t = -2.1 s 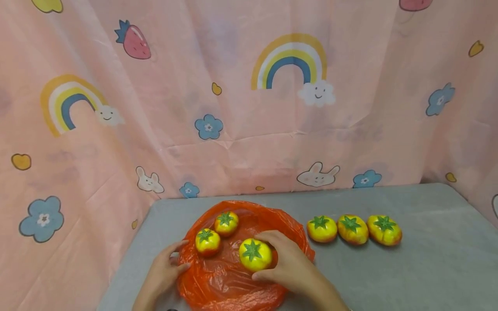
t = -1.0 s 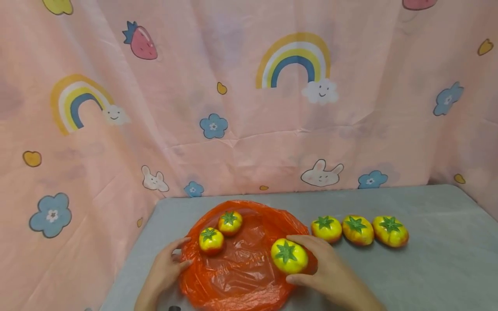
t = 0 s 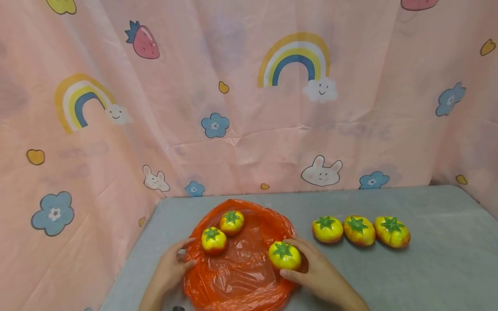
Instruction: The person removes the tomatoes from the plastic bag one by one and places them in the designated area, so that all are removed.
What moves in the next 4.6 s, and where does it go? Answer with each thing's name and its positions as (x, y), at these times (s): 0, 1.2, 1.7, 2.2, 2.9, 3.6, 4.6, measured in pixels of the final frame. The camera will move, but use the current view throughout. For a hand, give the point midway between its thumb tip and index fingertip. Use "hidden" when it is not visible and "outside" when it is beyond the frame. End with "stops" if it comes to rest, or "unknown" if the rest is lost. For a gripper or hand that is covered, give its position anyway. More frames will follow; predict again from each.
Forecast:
yellow-red tomato: (285, 256) (332, 253) (338, 260) (338, 257) stops
right hand: (288, 253) (335, 250) (342, 257) (343, 255) (345, 254) (319, 244) (241, 225)

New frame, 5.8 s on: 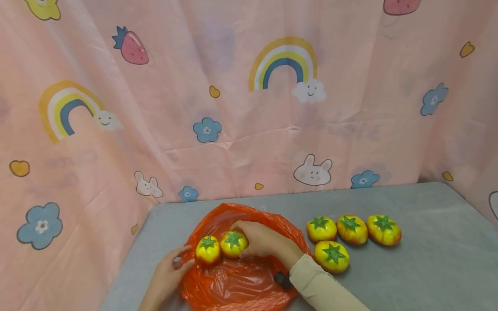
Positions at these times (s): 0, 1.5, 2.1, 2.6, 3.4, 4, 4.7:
yellow-red tomato: (233, 244) (260, 250) (293, 255) (312, 262) (328, 259) (352, 249) (369, 249)
left hand: (201, 252) (192, 253) (192, 250) (194, 248) (192, 246) (193, 251) (193, 252)
right hand: (242, 243) (264, 248) (296, 253) (316, 261) (332, 257) (357, 247) (376, 246)

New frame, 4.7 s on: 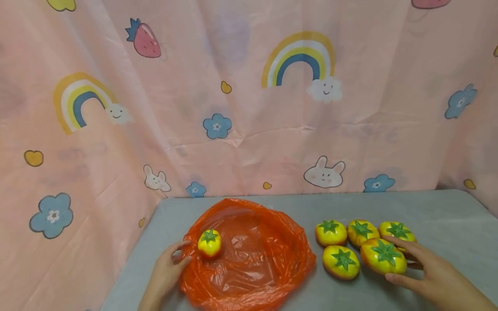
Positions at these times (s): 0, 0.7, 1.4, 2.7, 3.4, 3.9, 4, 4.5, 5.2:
right hand: (388, 254) (385, 263) (387, 265) (392, 266) (293, 240) (238, 241) (233, 241) (219, 239) (223, 242)

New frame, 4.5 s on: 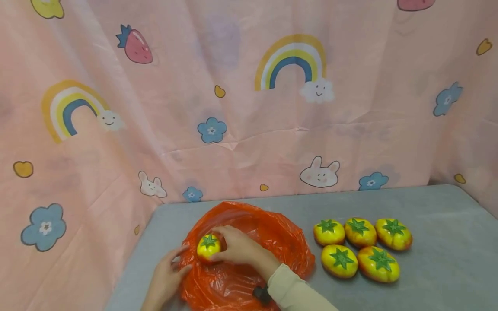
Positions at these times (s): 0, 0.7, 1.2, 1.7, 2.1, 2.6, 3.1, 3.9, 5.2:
yellow-red tomato: (209, 247) (216, 249) (218, 247) (217, 248) (219, 249) (231, 250) (250, 254) (278, 271) (344, 254)
right hand: (217, 243) (221, 246) (224, 244) (227, 248) (227, 248) (239, 248) (258, 254) (283, 270) (350, 252)

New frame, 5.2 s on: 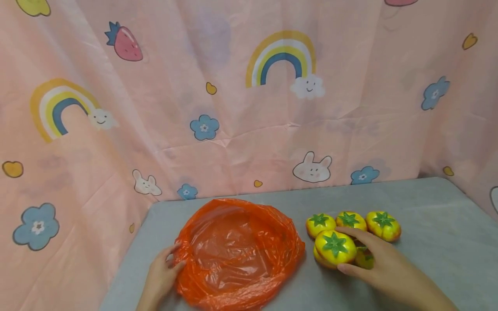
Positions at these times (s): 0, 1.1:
yellow-red tomato: (335, 247) (411, 245)
right hand: (341, 245) (414, 238)

